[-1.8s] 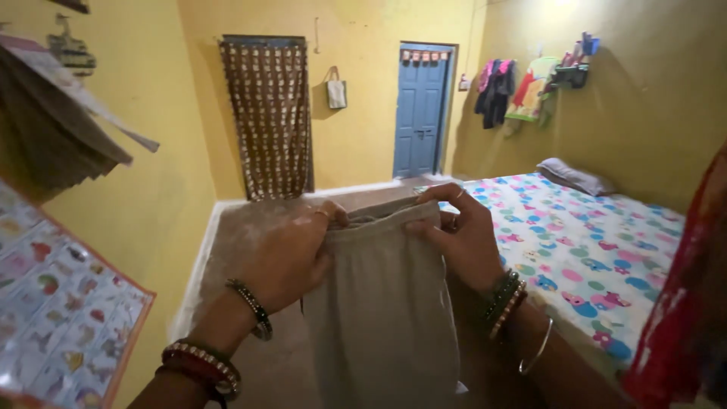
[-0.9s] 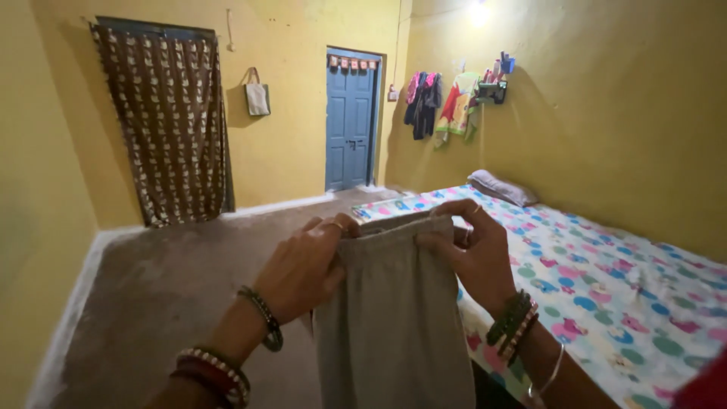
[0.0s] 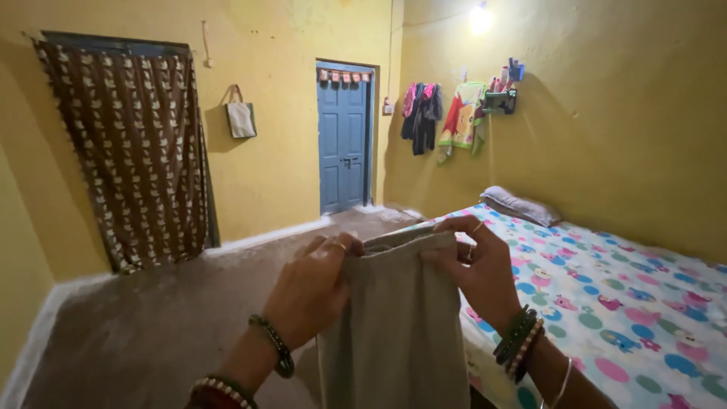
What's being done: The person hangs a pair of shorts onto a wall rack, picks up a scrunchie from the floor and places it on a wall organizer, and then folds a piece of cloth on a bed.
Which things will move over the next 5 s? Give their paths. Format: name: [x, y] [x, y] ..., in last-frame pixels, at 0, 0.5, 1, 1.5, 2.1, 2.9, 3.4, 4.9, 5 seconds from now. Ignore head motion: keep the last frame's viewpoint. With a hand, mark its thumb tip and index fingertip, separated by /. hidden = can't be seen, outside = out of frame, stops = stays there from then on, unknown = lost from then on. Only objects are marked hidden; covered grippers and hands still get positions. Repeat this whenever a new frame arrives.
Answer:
light grey shorts with dark side panels: [393, 329] [352, 254] [328, 221] [299, 193] [283, 174] [265, 160] [276, 157] [325, 142] [329, 141]
left hand: [340, 277]/[356, 250] [316, 229]/[325, 208] [303, 199]/[310, 186] [281, 174]/[288, 164] [265, 161]/[270, 152] [251, 148]/[255, 141] [264, 147]/[268, 140] [325, 134]/[326, 126] [329, 133]/[330, 125]
right hand: [429, 255]/[438, 231] [374, 213]/[380, 197] [346, 191]/[351, 180] [320, 171]/[325, 163] [294, 156]/[299, 149] [277, 146]/[282, 140] [286, 143]/[291, 138] [331, 127]/[335, 125] [336, 126]/[340, 124]

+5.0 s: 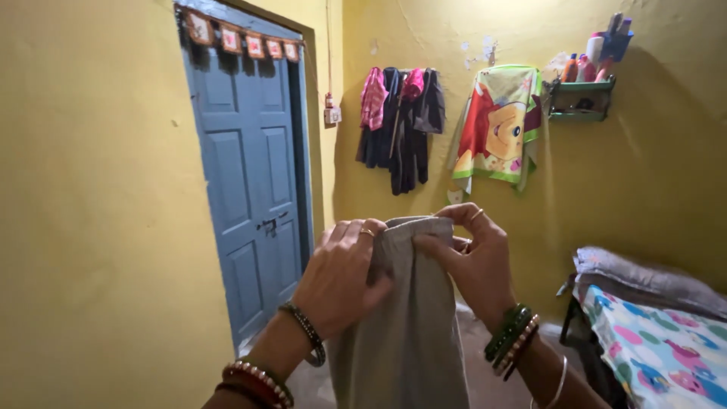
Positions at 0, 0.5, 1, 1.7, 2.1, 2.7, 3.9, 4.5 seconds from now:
light grey shorts with dark side panels: [407, 329] [384, 254] [357, 213] [369, 180] [367, 169] [379, 154] [401, 123] [421, 110]
left hand: [385, 277]/[375, 227] [384, 211]/[383, 186] [358, 177]/[364, 163] [365, 160]/[371, 145] [366, 140]/[371, 135] [375, 132]/[379, 127] [397, 101]/[399, 98] [417, 82]/[416, 78]
right hand: [423, 238]/[436, 222] [393, 201]/[404, 189] [382, 178]/[385, 168] [386, 157]/[387, 147] [388, 148]/[390, 141] [394, 136]/[395, 132] [410, 98]/[410, 95] [427, 77]/[430, 75]

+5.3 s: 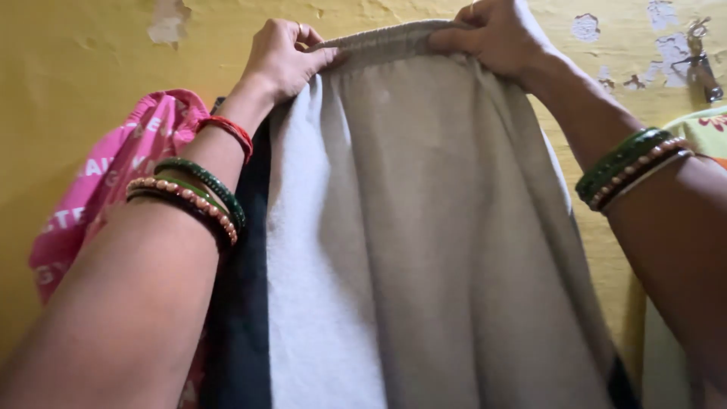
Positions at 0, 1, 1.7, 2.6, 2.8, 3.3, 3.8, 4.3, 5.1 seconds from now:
light grey shorts with dark side panels: [415, 239] [412, 242] [404, 253] [397, 281] [392, 291] [413, 315] [425, 336] [420, 329] [412, 364]
left hand: [336, 53]/[320, 54] [341, 92]/[336, 86] [325, 108]/[327, 105] [356, 174]/[310, 139] [351, 186]/[296, 138] [315, 198]/[311, 195] [367, 230]/[364, 169] [383, 327]/[352, 230] [399, 319]/[376, 227]
right hand: [435, 44]/[451, 47] [447, 89]/[454, 80] [468, 101]/[460, 96] [478, 132]/[468, 123] [469, 142]/[476, 156] [517, 179]/[497, 144] [454, 178]/[495, 128] [445, 301]/[450, 232] [437, 288]/[462, 218]

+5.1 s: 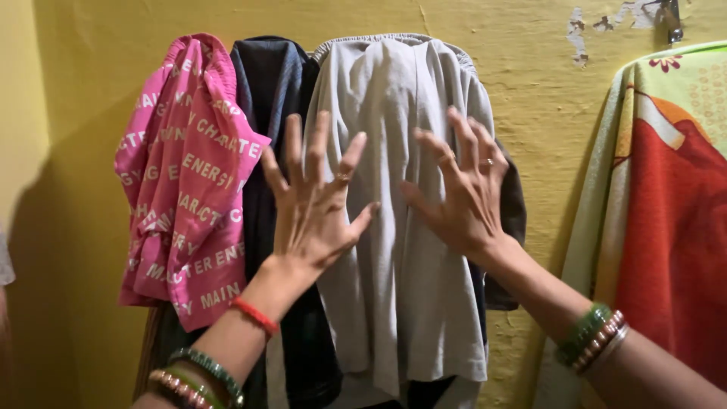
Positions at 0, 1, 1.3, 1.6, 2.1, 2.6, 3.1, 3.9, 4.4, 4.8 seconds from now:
left hand: [374, 210]/[355, 139] [266, 200]/[254, 175] [206, 137]/[183, 80] [238, 205]/[208, 156] [234, 278]/[226, 241] [211, 161]/[175, 121] [269, 223]/[242, 181] [337, 121]/[317, 73] [407, 178]/[398, 99] [410, 240]/[412, 159]
right hand: [403, 189]/[423, 135] [315, 196]/[327, 187] [248, 146]/[239, 85] [235, 199]/[219, 141] [249, 275]/[240, 230] [260, 144]/[258, 110] [311, 193]/[312, 135] [363, 150]/[365, 95] [414, 160]/[442, 99] [418, 233]/[438, 154]

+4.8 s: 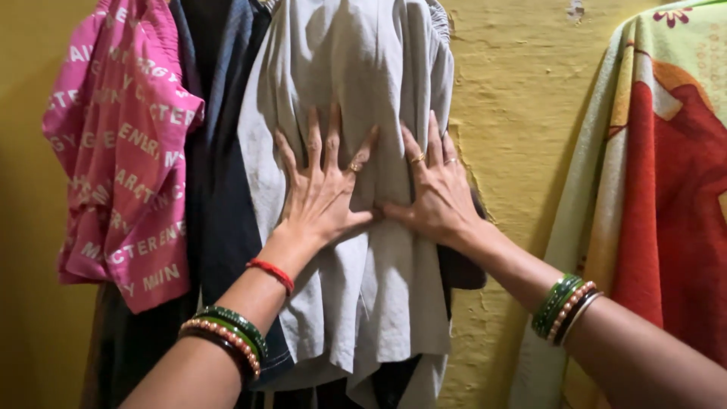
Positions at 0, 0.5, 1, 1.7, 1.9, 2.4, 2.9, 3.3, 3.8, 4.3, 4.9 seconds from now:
light grey shorts with dark side panels: [352, 182] [338, 176] [339, 184] [335, 189] [328, 188] [338, 191] stops
left hand: [377, 217]/[377, 129] [376, 302]/[384, 241] [386, 275]/[378, 265] [328, 217]/[302, 137] [313, 240]/[301, 174] [245, 188]/[226, 168] [246, 257]/[224, 192] [219, 268]/[212, 232] [225, 193]/[187, 137] [249, 263]/[242, 217] [209, 290]/[195, 291]
right hand: [387, 211]/[407, 124] [405, 282]/[403, 215] [422, 263]/[439, 269] [335, 221]/[328, 158] [340, 248]/[327, 200] [309, 217]/[287, 181] [250, 247]/[233, 189] [240, 285]/[222, 245] [245, 187]/[244, 133] [249, 248]/[234, 205] [253, 391]/[231, 350]

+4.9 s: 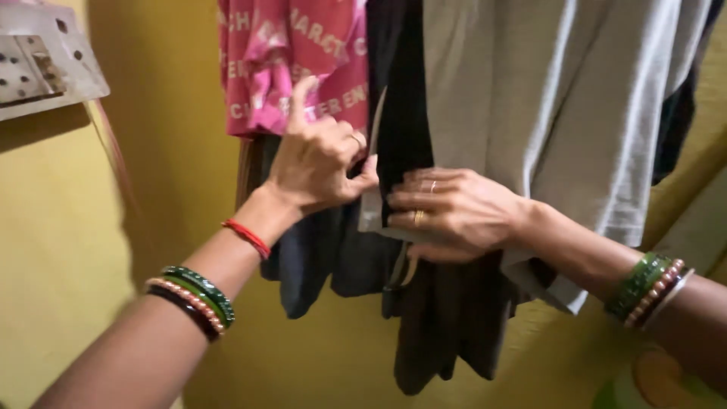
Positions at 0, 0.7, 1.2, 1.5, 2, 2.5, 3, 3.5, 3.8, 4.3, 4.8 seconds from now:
light grey shorts with dark side panels: [528, 119] [522, 120] [494, 98] [491, 97] [486, 102] [495, 98] [515, 100] [505, 93] [508, 90] [506, 97] [521, 75]
left hand: [369, 150]/[349, 151] [510, 72]/outside [496, 205]/[497, 162] [551, 209]/[534, 197] [601, 93]/[641, 1] [508, 206]/[545, 148] [498, 203]/[502, 162] [441, 185]/[395, 158] [431, 205]/[409, 219] [378, 234]/[365, 244] [364, 180]/[317, 122]

